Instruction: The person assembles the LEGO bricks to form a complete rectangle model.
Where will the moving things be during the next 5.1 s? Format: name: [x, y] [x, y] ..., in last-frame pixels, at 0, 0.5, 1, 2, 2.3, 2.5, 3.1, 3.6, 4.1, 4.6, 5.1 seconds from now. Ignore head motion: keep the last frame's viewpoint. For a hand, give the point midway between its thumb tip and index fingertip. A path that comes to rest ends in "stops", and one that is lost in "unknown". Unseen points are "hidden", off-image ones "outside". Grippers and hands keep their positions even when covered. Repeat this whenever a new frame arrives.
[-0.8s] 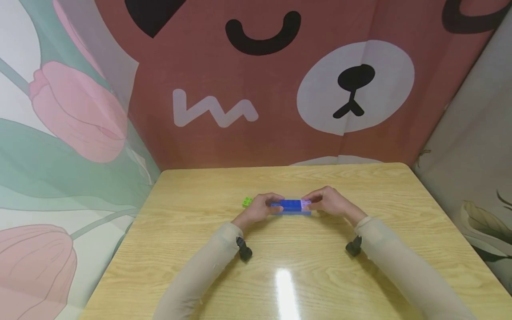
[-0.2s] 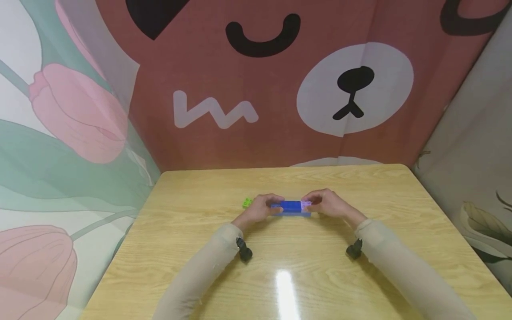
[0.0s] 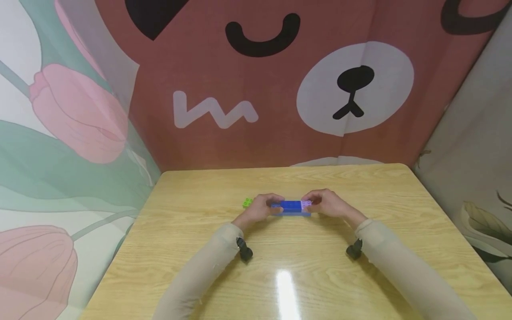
small green LEGO brick: [247, 204] [247, 204] [248, 204] [248, 205] [249, 204] [250, 204] [250, 205] [250, 204] [250, 203] [256, 204] [267, 203]
left hand: [287, 205] [283, 203] [274, 201] [253, 195] [251, 196] [251, 199] [253, 204] [254, 204] [255, 203] [261, 202] [272, 203]

